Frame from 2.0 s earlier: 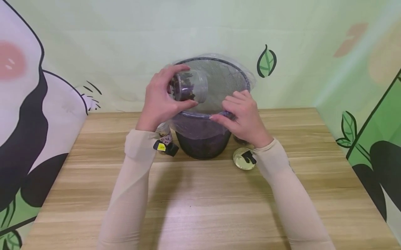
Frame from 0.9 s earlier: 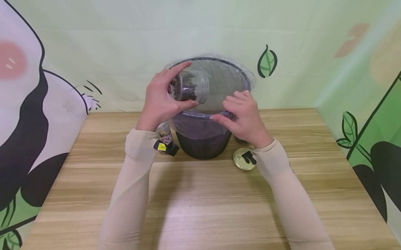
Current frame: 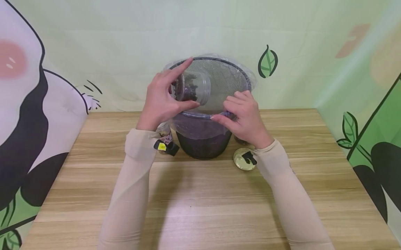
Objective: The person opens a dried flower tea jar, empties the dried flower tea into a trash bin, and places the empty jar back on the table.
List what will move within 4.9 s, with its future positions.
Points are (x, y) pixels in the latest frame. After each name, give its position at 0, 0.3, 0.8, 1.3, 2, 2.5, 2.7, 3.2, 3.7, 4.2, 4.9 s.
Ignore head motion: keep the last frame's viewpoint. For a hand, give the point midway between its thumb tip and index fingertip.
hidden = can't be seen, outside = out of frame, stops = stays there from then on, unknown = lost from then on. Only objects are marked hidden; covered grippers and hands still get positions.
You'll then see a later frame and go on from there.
short clear plastic jar: (192, 87) (192, 87) (192, 87) (191, 86) (191, 88) (192, 88) (192, 87) (192, 85) (192, 85) (191, 83) (180, 70)
left hand: (194, 86) (192, 90) (193, 89) (194, 90) (194, 90) (194, 90) (194, 87) (194, 85) (195, 87) (193, 84) (180, 75)
right hand: (219, 119) (219, 119) (219, 118) (219, 118) (219, 119) (219, 119) (219, 119) (219, 119) (219, 119) (219, 119) (217, 106)

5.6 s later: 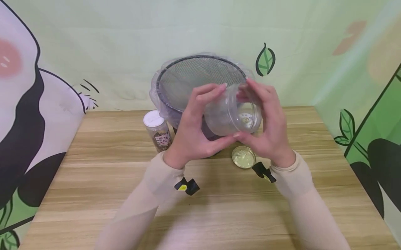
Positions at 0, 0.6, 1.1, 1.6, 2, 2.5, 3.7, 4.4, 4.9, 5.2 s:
short clear plastic jar: (232, 110) (240, 135) (234, 152) (228, 159) (225, 163) (225, 162) (227, 162) (229, 160) stops
left hand: (227, 114) (231, 137) (225, 151) (220, 158) (216, 163) (216, 163) (212, 161) (150, 125) (160, 131) (161, 133)
right hand: (235, 106) (235, 133) (228, 148) (222, 154) (218, 159) (219, 160) (220, 158) (179, 153) (167, 147) (168, 144)

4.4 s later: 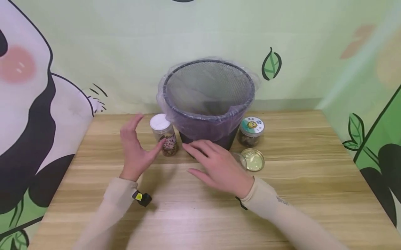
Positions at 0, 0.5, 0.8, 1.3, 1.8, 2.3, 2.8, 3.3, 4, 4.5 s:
tall clear flower tea jar with pink label: (165, 138) (165, 138) (162, 141) (178, 172) (200, 180) (206, 184) (207, 180) (209, 181) stops
white jar lid: (160, 122) (161, 123) (157, 124) (181, 157) (203, 168) (210, 173) (210, 168) (213, 169) (216, 169) (217, 172)
left hand: (156, 127) (165, 133) (167, 136) (182, 162) (207, 173) (213, 179) (213, 177) (215, 179) stops
right hand: (185, 156) (173, 149) (174, 146) (175, 150) (192, 163) (193, 173) (207, 164) (201, 168) (203, 170) (205, 172)

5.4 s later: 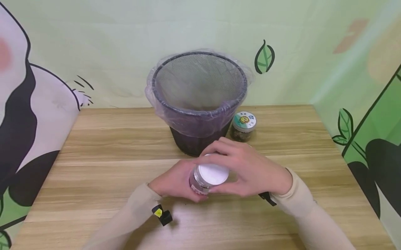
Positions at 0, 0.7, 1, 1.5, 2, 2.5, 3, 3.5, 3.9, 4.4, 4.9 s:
tall clear flower tea jar with pink label: (202, 180) (201, 177) (201, 176) (202, 172) (203, 171) (202, 169) (203, 168) (202, 169) stops
white jar lid: (213, 170) (221, 167) (224, 166) (231, 161) (236, 158) (247, 149) (261, 139) (270, 137) (270, 137) (268, 137) (269, 144)
left hand: (207, 180) (207, 175) (207, 173) (207, 172) stops
right hand: (201, 174) (206, 169) (210, 167) (218, 161) (223, 158) (233, 146) (248, 139) (255, 135) (255, 132) (255, 133) (256, 141)

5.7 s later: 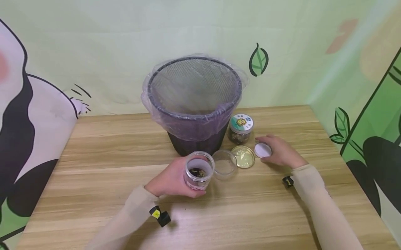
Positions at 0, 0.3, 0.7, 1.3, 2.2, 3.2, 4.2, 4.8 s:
tall clear flower tea jar with pink label: (198, 172) (198, 169) (194, 164) (179, 151) (138, 91) (156, 71) (150, 77) (151, 77)
left hand: (204, 174) (203, 170) (199, 164) (188, 148) (139, 92) (164, 70) (157, 77) (158, 77)
right hand: (252, 147) (254, 136) (248, 108) (196, 120) (199, 121) stops

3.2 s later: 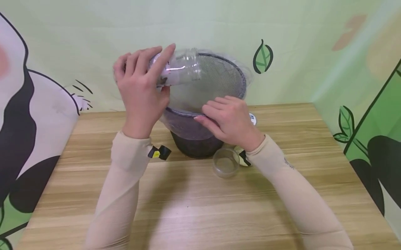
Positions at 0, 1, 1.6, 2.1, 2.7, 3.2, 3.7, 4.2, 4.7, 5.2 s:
tall clear flower tea jar with pink label: (160, 68) (153, 74) (154, 74) (155, 74) (155, 72) stops
left hand: (168, 67) (160, 74) (161, 74) (162, 73) (165, 70) (165, 71) (167, 72) stops

